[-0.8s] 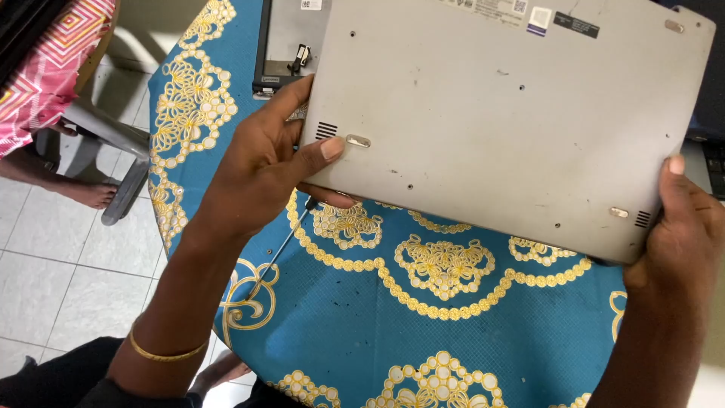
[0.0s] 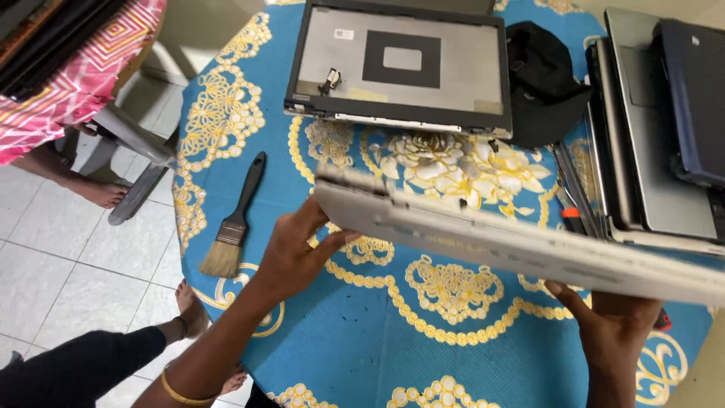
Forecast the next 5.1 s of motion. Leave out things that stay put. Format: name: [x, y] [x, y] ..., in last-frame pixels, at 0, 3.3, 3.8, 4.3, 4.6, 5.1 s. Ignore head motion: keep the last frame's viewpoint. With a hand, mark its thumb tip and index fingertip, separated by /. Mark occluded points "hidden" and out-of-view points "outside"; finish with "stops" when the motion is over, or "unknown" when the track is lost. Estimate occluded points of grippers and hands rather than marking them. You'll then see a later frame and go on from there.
silver laptop base: [521, 244] hidden hidden [505, 192] [499, 183] [483, 182]
laptop lid with black bezel: [400, 61] outside outside outside outside outside
left hand: [354, 237]/[349, 197] outside [353, 10]/outside [403, 9]/outside outside outside

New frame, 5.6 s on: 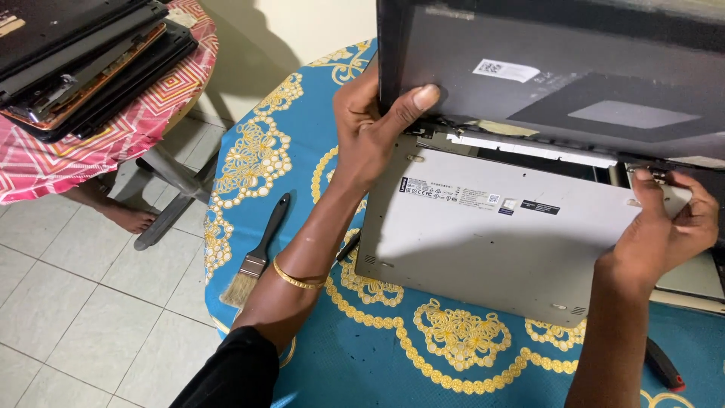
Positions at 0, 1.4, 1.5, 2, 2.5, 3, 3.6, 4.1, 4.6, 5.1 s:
silver laptop base: [493, 232] [509, 240] [512, 241] [506, 241] [500, 242] [504, 243] [505, 248] [498, 247] [493, 246] [491, 255]
laptop lid with black bezel: [589, 85] [636, 84] [639, 91] [624, 82] [623, 109] [605, 114] [601, 107] [590, 115] [594, 128] [597, 204]
left hand: [433, 93]/[428, 88] [417, 79]/[400, 75] [415, 85]/[396, 81] [401, 95]/[386, 82] [405, 109]/[391, 92] [384, 113]/[369, 82] [387, 116]/[371, 92] [384, 119]/[361, 90] [395, 117]/[371, 87] [430, 139]/[397, 129]
right hand: [639, 177]/[666, 176] outside outside [679, 201]/outside [694, 221]/outside [698, 218]/outside [699, 198]/outside outside outside/[723, 224] outside/[721, 241]

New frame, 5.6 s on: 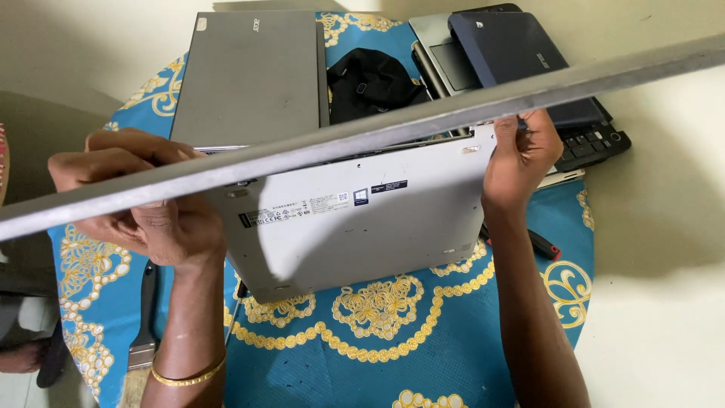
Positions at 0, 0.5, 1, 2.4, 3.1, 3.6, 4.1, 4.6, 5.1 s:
silver laptop base: [355, 221] [353, 257] [342, 236] hidden [357, 237] [341, 239] [346, 229] stops
laptop lid with black bezel: [362, 138] [362, 182] [338, 119] [346, 250] [327, 102] [354, 102] [352, 110] [348, 107] [341, 114]
left hand: [154, 181]/[141, 175] [143, 174]/[160, 195] [110, 190]/[106, 196] [50, 244]/[94, 229] [60, 191]/[94, 221] [185, 229]/[173, 187] [187, 210]/[165, 206] [182, 207]/[161, 172] [188, 203]/[158, 207]
right hand: [505, 113]/[506, 141] [486, 128]/[492, 143] [483, 123]/[471, 122] [563, 142]/[568, 101] [510, 113]/[517, 161] [517, 113]/[517, 146] [518, 119]/[525, 153] [514, 114]/[503, 133] [510, 117]/[512, 148]

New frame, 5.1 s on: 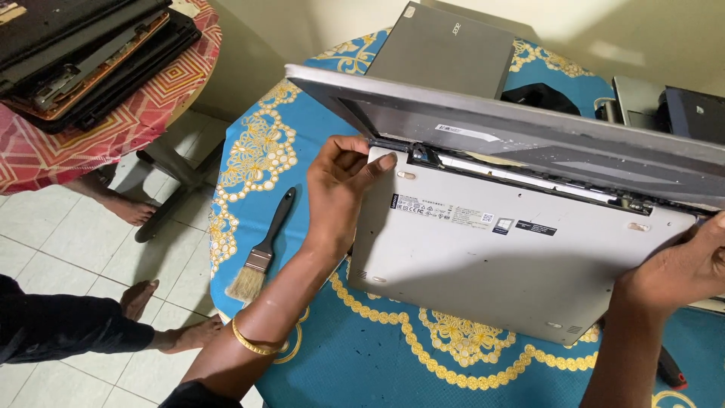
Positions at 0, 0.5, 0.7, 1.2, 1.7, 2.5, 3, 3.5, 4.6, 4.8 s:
silver laptop base: [493, 245] [495, 245] [496, 244] [496, 247] [494, 247] [498, 244] [496, 243] [482, 246] [446, 289] [452, 293]
laptop lid with black bezel: [549, 142] [531, 157] [530, 157] [520, 174] [523, 170] [524, 154] [524, 149] [557, 99] [489, 156] [491, 160]
left hand: [389, 160]/[365, 153] [390, 159]/[379, 150] [388, 159]/[384, 148] [384, 162]/[361, 147] [388, 156]/[382, 136] [396, 146]/[382, 147] [397, 147]/[382, 140] [388, 148]/[385, 137] [371, 193]/[366, 179] [380, 195]/[371, 177]
right hand: [723, 218]/[705, 251] [721, 220]/[709, 256] [717, 219]/[697, 254] [701, 222]/[690, 221] [705, 228]/[701, 248] [715, 216]/[684, 248] [698, 212]/[679, 252] [648, 185]/[629, 228] [564, 255]/[574, 240] [562, 252]/[567, 238]

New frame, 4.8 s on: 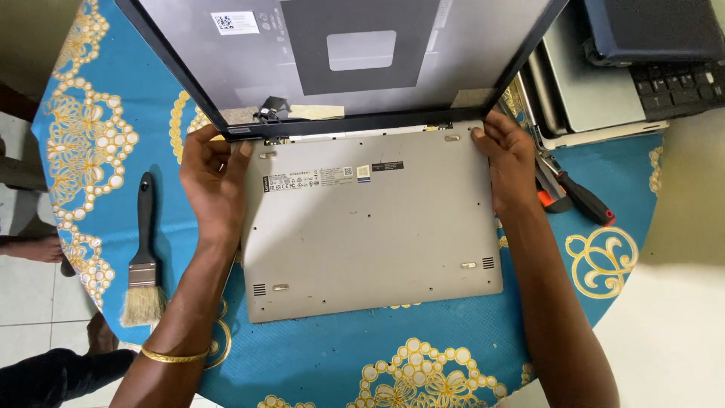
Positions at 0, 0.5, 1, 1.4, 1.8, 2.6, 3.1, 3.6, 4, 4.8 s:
silver laptop base: [368, 221] [369, 220] [373, 218] [384, 223] [378, 221] [377, 234] [367, 225] [360, 229] stops
laptop lid with black bezel: [357, 48] [358, 54] [362, 91] [387, 77] [399, 45] [402, 51] [382, 50] [364, 55] [359, 61] [348, 51]
left hand: [245, 144]/[223, 125] [241, 143]/[224, 132] [237, 169]/[221, 152] [247, 278]/[226, 248] [229, 230]/[247, 231] [222, 217]/[227, 254] [224, 143]/[206, 191] [217, 153]/[219, 189] [222, 155]/[220, 176] [220, 163]/[227, 158]
right hand: [470, 131]/[474, 112] [474, 130]/[479, 114] [473, 137]/[484, 122] [495, 136]/[486, 134] [489, 136]/[501, 128] [489, 141]/[503, 133] [492, 137]/[507, 145] [482, 141]/[492, 134] [473, 143]/[482, 133] [479, 140]/[477, 123]

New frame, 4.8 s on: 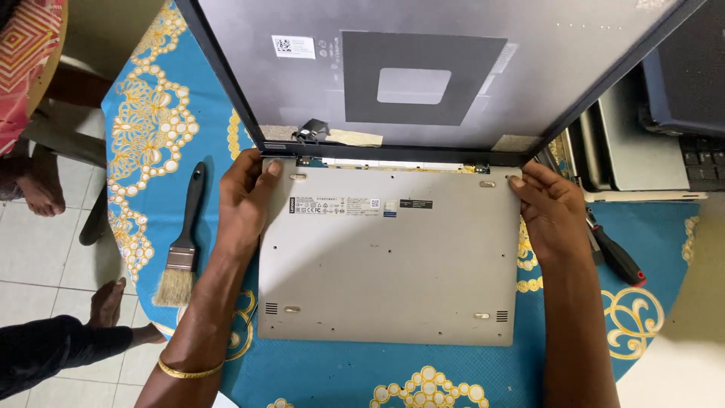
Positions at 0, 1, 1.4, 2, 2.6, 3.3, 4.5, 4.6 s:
silver laptop base: [389, 253] [393, 259] [391, 260] [393, 261] [393, 265] [393, 263] [401, 273] [402, 273]
laptop lid with black bezel: [410, 82] [416, 86] [426, 89] [437, 88] [438, 90] [428, 92] [419, 106] [418, 109]
left hand: [274, 165]/[280, 161] [276, 165]/[281, 154] [270, 167]/[274, 155] [278, 170]/[270, 156] [282, 170]/[273, 152] [275, 170]/[270, 152] [269, 136]/[286, 129] [268, 137]/[283, 130]
right hand: [518, 182]/[518, 165] [514, 182]/[523, 171] [514, 184]/[525, 174] [522, 186]/[524, 178] [518, 194]/[514, 193] [536, 181]/[539, 223] [481, 199]/[502, 203] [482, 201]/[503, 206]

